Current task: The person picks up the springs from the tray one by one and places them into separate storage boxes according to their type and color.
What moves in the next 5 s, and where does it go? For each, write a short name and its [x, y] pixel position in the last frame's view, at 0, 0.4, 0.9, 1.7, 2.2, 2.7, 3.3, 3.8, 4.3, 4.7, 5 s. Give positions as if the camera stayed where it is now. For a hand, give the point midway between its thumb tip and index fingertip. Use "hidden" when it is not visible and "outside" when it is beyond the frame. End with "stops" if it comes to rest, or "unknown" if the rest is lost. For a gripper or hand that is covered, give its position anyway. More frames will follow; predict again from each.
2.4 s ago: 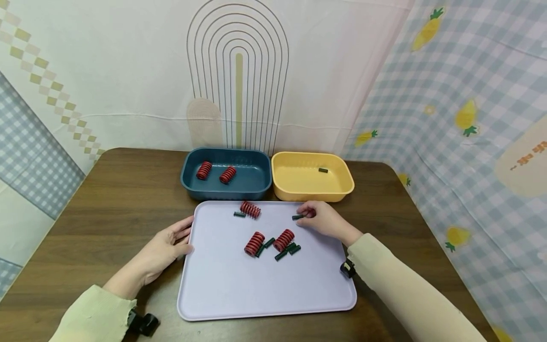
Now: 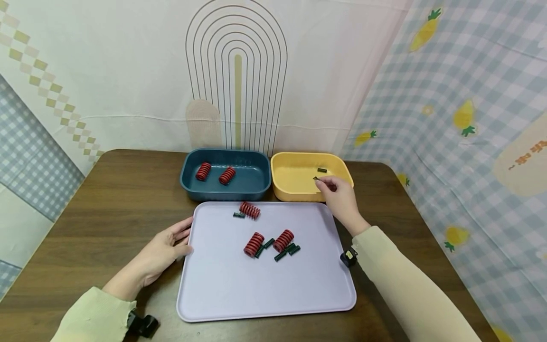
small green spring: [317, 178] [315, 178] [313, 180] [303, 170] stops
large red spring: [284, 240] [284, 240] [284, 240] [284, 240] [284, 240] [284, 240] [283, 239] [283, 239] [283, 237] [285, 233] [285, 219]
right hand: [319, 182] [317, 182] [315, 183] [316, 182] [306, 194] [288, 228] [285, 236] [287, 238] [286, 239] [287, 236] [286, 221]

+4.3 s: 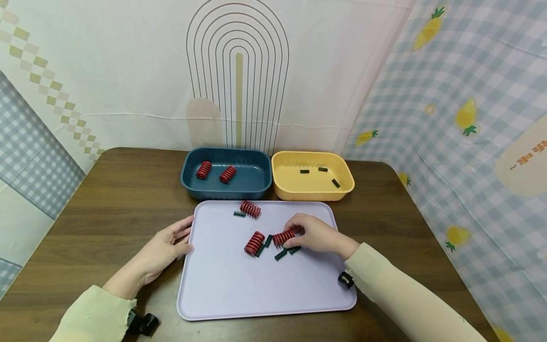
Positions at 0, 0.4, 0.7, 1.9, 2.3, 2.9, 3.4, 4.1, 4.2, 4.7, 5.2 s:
large red spring: [284, 237] [285, 232] [286, 218] [265, 181] [258, 182] [256, 182] [253, 172] stops
right hand: [287, 238] [288, 235] [287, 221] [266, 184] [260, 183] [259, 183] [257, 182] [271, 202] [274, 208] [290, 235] [297, 248]

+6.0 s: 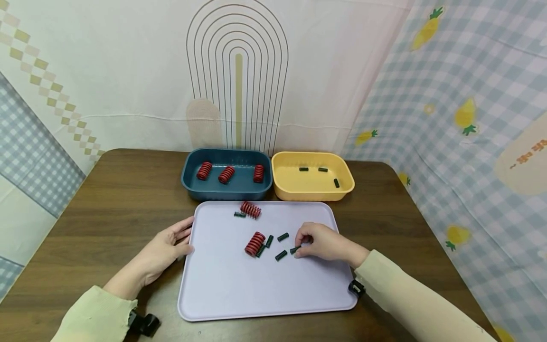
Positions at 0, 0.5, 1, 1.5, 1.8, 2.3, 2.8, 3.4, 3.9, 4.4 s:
small green spring: [295, 249] [300, 229] [311, 202] [318, 185] [321, 178] [319, 178] [317, 179] [317, 187] stops
right hand: [299, 251] [303, 232] [314, 206] [320, 189] [323, 183] [321, 182] [319, 184] [318, 179] [306, 191] [288, 224]

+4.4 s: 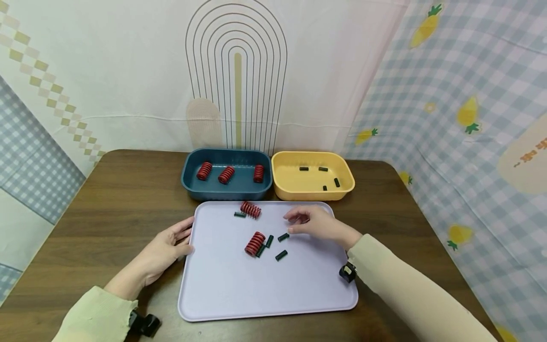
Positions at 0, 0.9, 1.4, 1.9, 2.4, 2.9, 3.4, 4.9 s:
small green spring: [283, 237] [283, 235] [283, 230] [283, 230] [283, 227] [288, 220] [307, 192] [318, 176]
right hand: [288, 224] [286, 236] [287, 232] [287, 232] [287, 230] [291, 223] [307, 195] [320, 178]

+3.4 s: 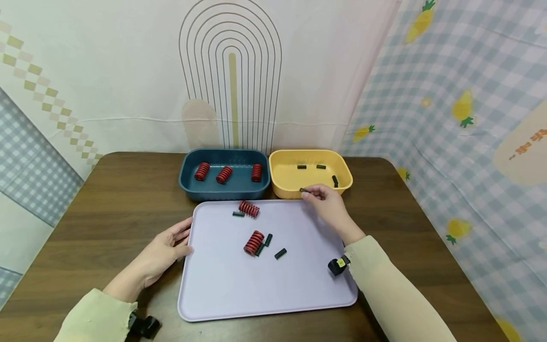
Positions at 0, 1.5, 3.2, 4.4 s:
small green spring: [304, 190] [316, 174] [306, 187] [306, 187]
right hand: [305, 193] [318, 176] [286, 251] [288, 248]

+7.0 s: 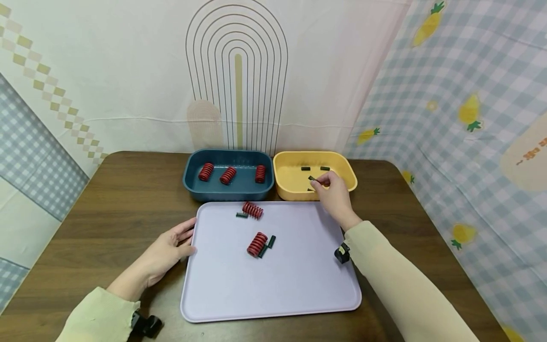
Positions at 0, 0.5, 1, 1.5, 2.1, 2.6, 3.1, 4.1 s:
small green spring: [314, 180] [306, 189] stops
right hand: [316, 183] [318, 179] [329, 185] [336, 206] [337, 219] [337, 223] stops

